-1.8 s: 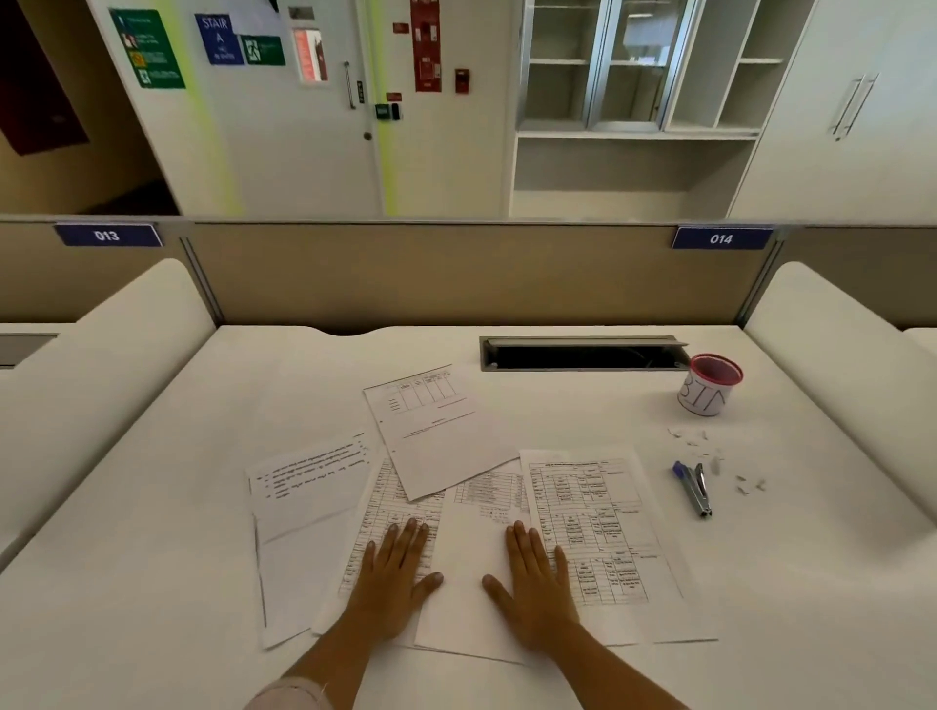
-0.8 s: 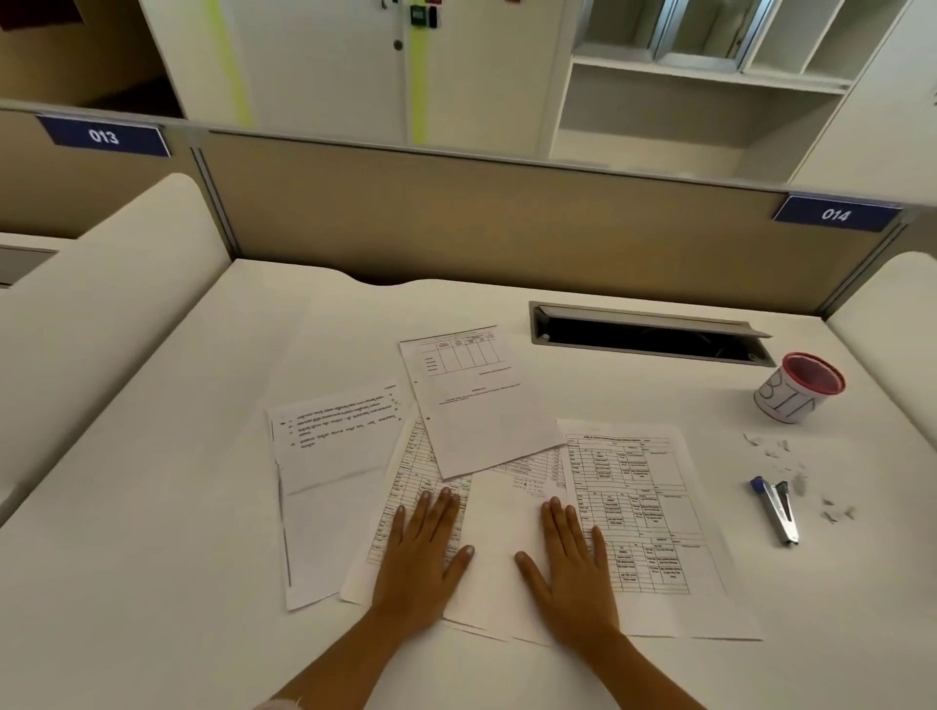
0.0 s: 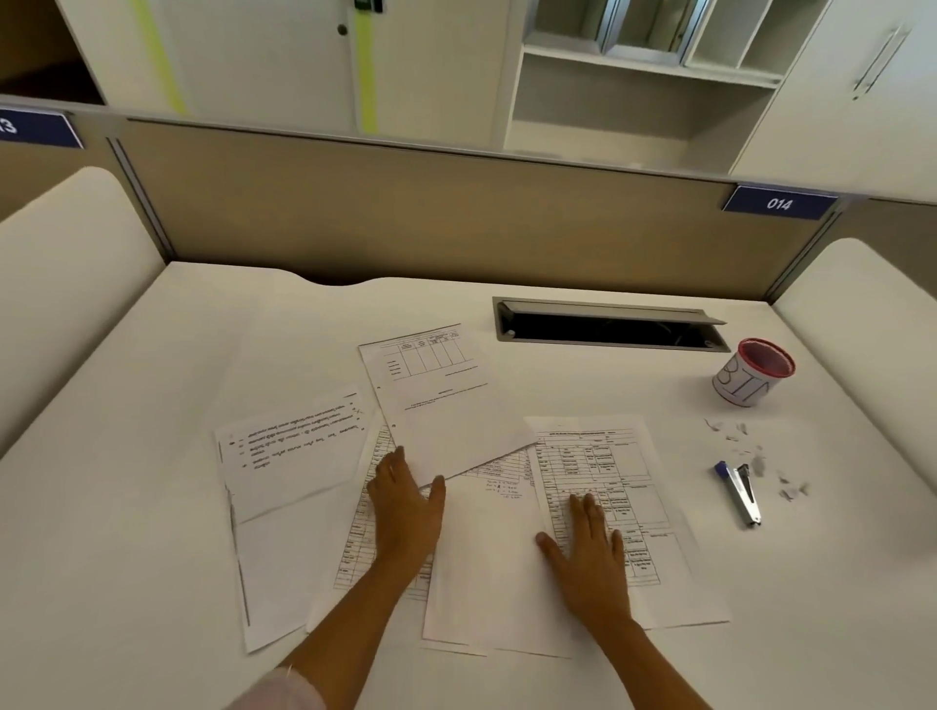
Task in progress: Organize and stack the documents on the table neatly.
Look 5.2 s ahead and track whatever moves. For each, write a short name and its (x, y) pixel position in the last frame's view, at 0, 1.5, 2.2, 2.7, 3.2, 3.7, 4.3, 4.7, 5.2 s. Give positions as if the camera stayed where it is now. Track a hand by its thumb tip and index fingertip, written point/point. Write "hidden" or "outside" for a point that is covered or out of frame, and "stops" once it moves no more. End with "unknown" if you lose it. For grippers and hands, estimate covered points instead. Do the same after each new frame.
form sheet with small table: (444, 403) (529, 505) (566, 504) (570, 501) (516, 521) (505, 492) (445, 516) (459, 511) (467, 510)
mostly blank sheet with short list: (490, 553) (490, 553) (462, 509) (466, 501) hidden hidden hidden hidden hidden
sheet with dense table: (359, 534) (359, 534) (359, 534) (359, 534) (359, 534) (359, 534) (366, 497) (371, 474) (368, 537)
left hand: (440, 476)/(397, 447) (466, 561)/(464, 544) (470, 559)/(423, 512) (452, 540)/(432, 502) (464, 521)/(453, 495) (444, 511)/(428, 476) (400, 530)/(358, 493) (400, 540)/(364, 497) (336, 520)/(242, 519)
right hand: (544, 530)/(581, 491) (642, 519)/(638, 508) (630, 532)/(625, 510) (631, 532)/(629, 511) (574, 539)/(567, 520) (545, 510)/(546, 507) (479, 544)/(495, 511) (481, 537)/(504, 502) (507, 510)/(508, 495)

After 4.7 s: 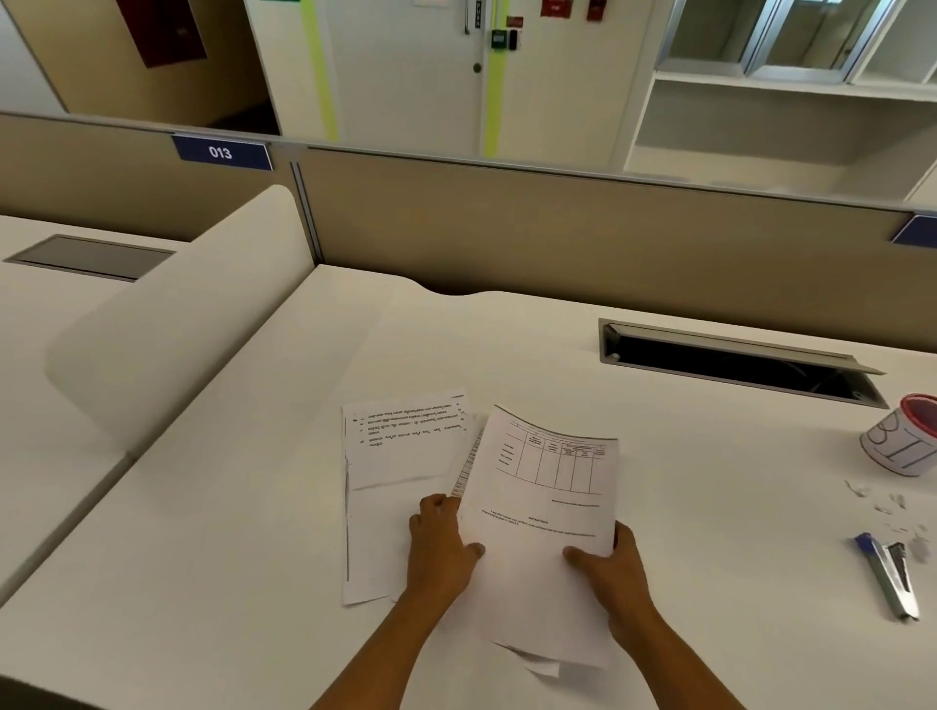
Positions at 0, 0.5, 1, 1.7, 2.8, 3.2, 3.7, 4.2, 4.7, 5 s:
creased sheet with text lines: (400, 483) (400, 483) (400, 483) (450, 426) (547, 486) (571, 470) (605, 435) (619, 449) (628, 448) (628, 449)
sheet with dense table: (466, 468) (457, 527) (462, 526) (443, 576) hidden hidden hidden hidden hidden hidden
left hand: (484, 538)/(456, 490) (428, 506)/(351, 488) (387, 499)/(356, 487) (376, 434)/(382, 440) (473, 430)/(476, 442) (519, 446)/(504, 436) (535, 414)/(526, 397) (546, 412)/(540, 389) (545, 393)/(544, 376) (543, 403)/(542, 386)
right hand: (565, 553)/(593, 524) (596, 532)/(597, 518) (596, 530)/(602, 513) (593, 526)/(598, 509) (595, 501)/(594, 478) (616, 475)/(610, 468) (654, 445)/(654, 438) (697, 433)/(686, 420) (723, 428)/(703, 403) (720, 438)/(703, 414)

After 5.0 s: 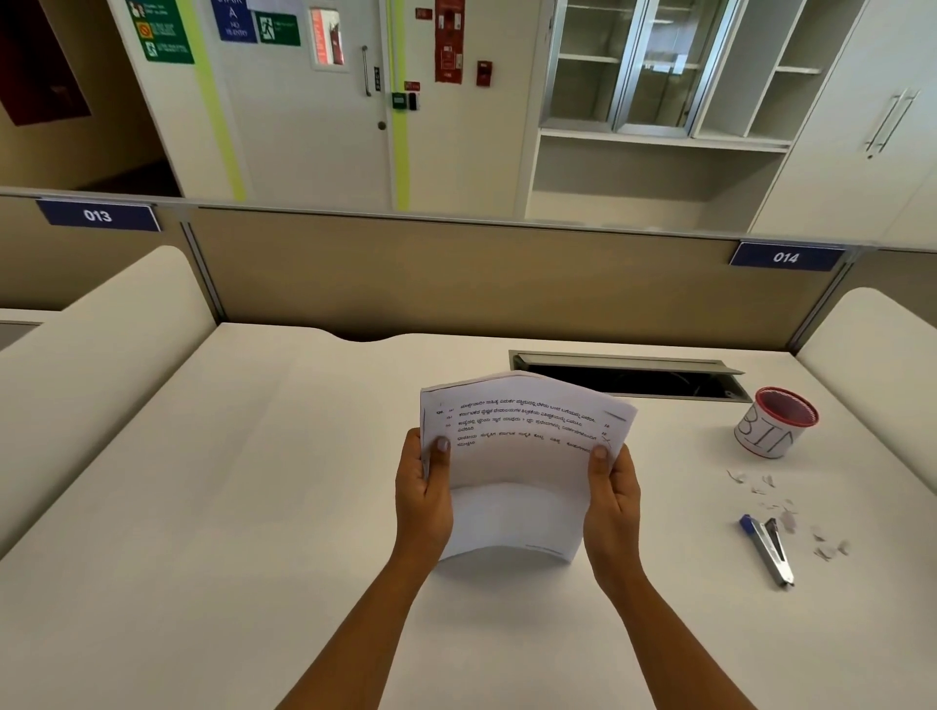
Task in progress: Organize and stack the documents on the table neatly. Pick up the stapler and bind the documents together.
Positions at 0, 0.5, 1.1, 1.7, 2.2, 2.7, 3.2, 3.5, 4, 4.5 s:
creased sheet with text lines: (518, 471) (520, 472) (518, 475) (521, 478) (520, 475) (490, 481) (498, 489) (503, 490) stops
left hand: (442, 439)/(442, 422) (439, 460)/(445, 452) (439, 473)/(447, 465) (441, 478)/(450, 470) (447, 472)/(453, 465) (421, 458)/(431, 463) (431, 459)/(441, 460) (438, 460)/(448, 463) (450, 459)/(459, 458) (447, 460)/(453, 472)
right hand: (601, 449)/(586, 429) (602, 467)/(584, 454) (594, 486)/(581, 477) (595, 494)/(580, 486) (593, 494)/(575, 488) (606, 495)/(587, 487) (574, 492)/(566, 486) (580, 499)/(572, 492) (591, 498)/(584, 491) (677, 506)/(687, 486)

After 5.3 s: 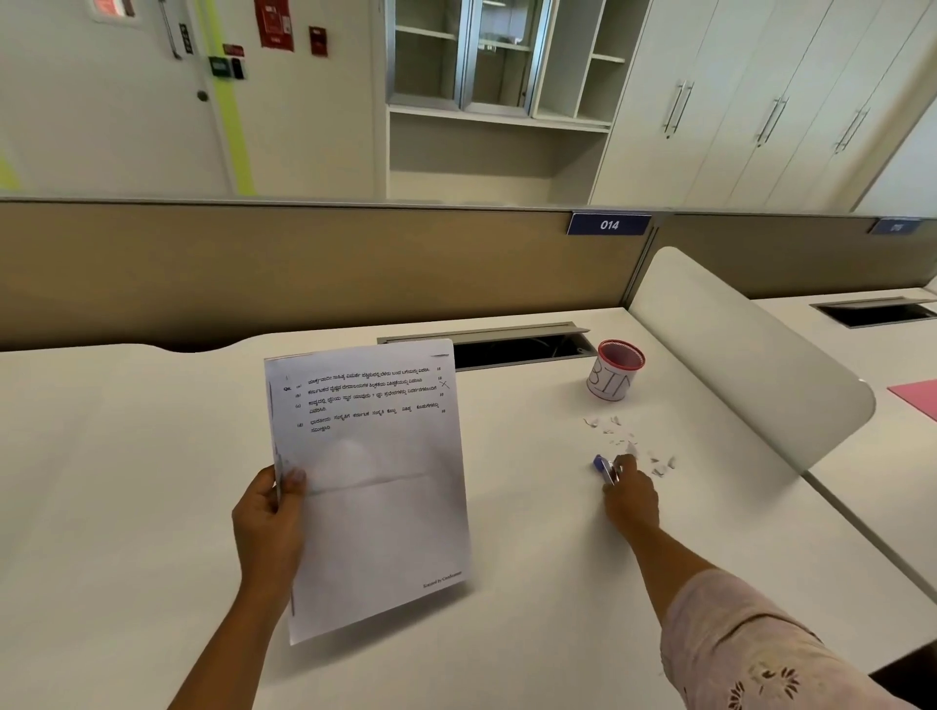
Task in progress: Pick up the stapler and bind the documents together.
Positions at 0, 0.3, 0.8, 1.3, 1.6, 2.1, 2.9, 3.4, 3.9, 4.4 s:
creased sheet with text lines: (372, 486) (371, 486) (363, 487) (360, 489) (361, 489) (368, 493) (371, 501) (375, 507) (378, 512) (375, 519)
silver and blue stapler: (608, 470) (590, 462) (532, 445) (515, 449) (512, 453) (458, 396) (416, 386) (395, 394) (374, 400) (373, 406)
left hand: (300, 469)/(307, 477) (297, 468)/(307, 468) (285, 468)/(294, 466) (283, 469)/(293, 467) (283, 472)/(296, 472) (289, 474)/(304, 470) (295, 476)/(304, 463) (302, 476)/(315, 461) stops
right hand: (616, 490)/(615, 472) (588, 475)/(604, 460) (530, 443)/(520, 430) (529, 424)/(492, 415) (527, 415)/(486, 422) (428, 410)/(434, 387) (391, 419)/(409, 369) (378, 429)/(383, 374) (362, 435)/(359, 382) (375, 434)/(371, 396)

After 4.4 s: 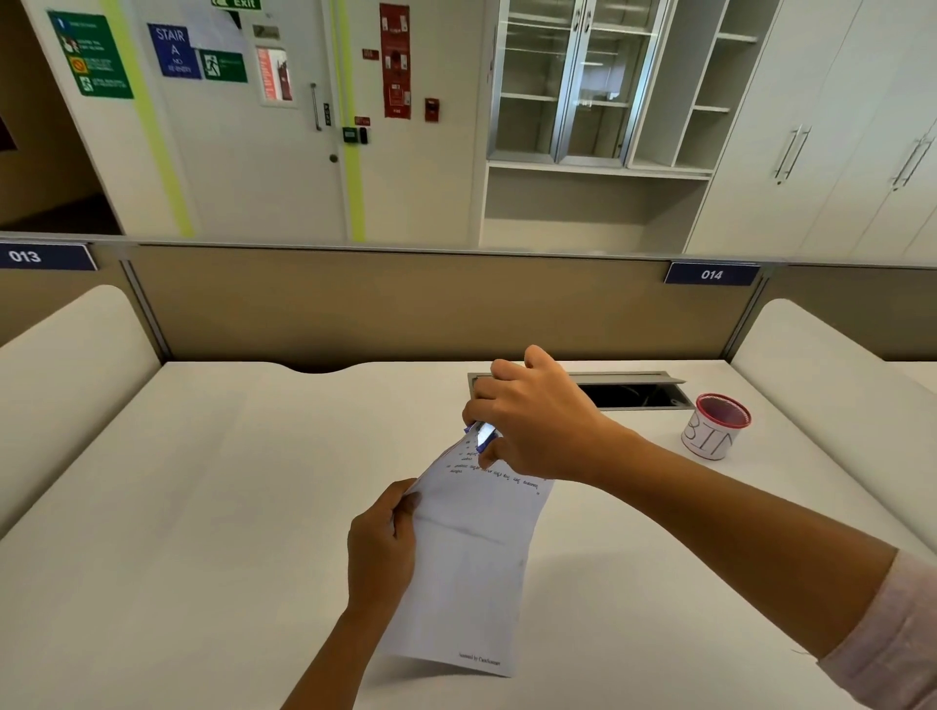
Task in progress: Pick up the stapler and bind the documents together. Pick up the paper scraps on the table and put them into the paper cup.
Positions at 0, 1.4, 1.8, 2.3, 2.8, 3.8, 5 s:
creased sheet with text lines: (466, 545) (460, 543) (465, 534) (462, 528) (462, 532) (484, 387) (475, 432)
silver and blue stapler: (485, 435) (499, 402) (544, 390) (601, 487) (605, 535) (613, 536) (613, 536)
left hand: (408, 496)/(420, 484) (410, 494)/(415, 480) (406, 492)/(411, 484) (395, 496)/(403, 501) (392, 505)/(397, 501) (505, 477)/(475, 423) (489, 295)/(487, 294)
right hand: (477, 461)/(476, 426) (480, 427)/(488, 383) (516, 400)/(534, 377) (578, 485)/(599, 483) (586, 533)/(614, 546) (506, 362)/(502, 358) (511, 312)/(484, 321)

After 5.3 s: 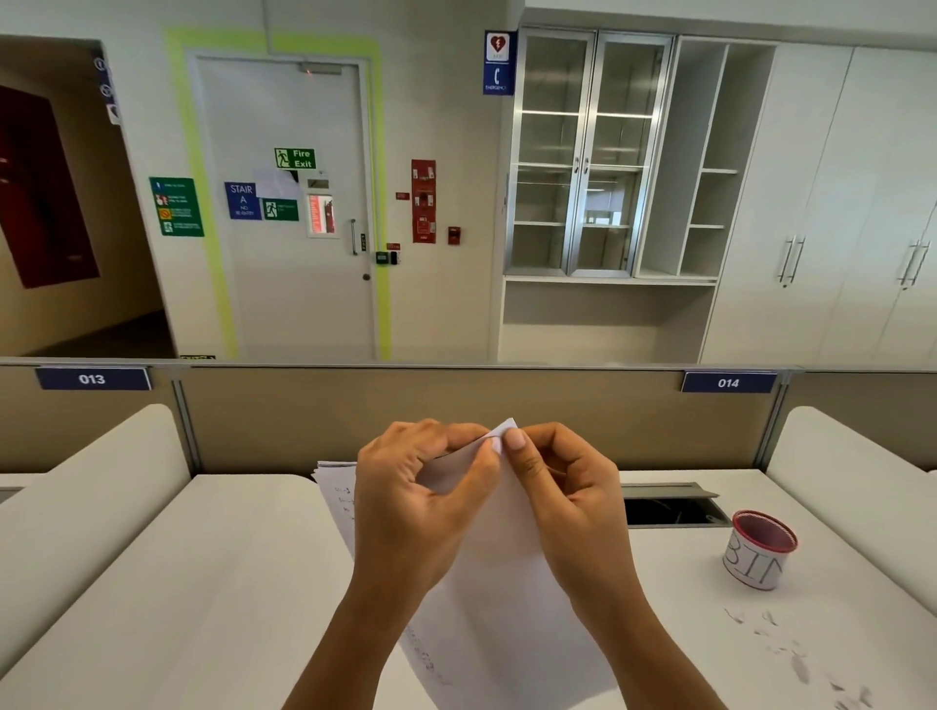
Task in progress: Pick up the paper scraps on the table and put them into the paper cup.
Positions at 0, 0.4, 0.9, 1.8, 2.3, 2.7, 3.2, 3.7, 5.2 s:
creased sheet with text lines: (490, 578) (444, 566) (434, 503) (439, 490) (432, 522) (422, 522) (421, 549) stops
left hand: (497, 440)/(498, 427) (443, 410)/(441, 406) (422, 426)/(327, 371) (417, 492)/(434, 491) (383, 496)/(389, 495) (394, 559)/(374, 544) (389, 570)/(366, 545) (392, 577)/(381, 562) outside/(494, 667)
right hand: (515, 437)/(492, 450) (460, 527)/(463, 498) (505, 551)/(486, 537) (500, 520)/(516, 485) (523, 545)/(514, 550) (496, 543)/(497, 538) (479, 596)/(486, 571) (455, 608)/(455, 575) (517, 703)/(524, 653)

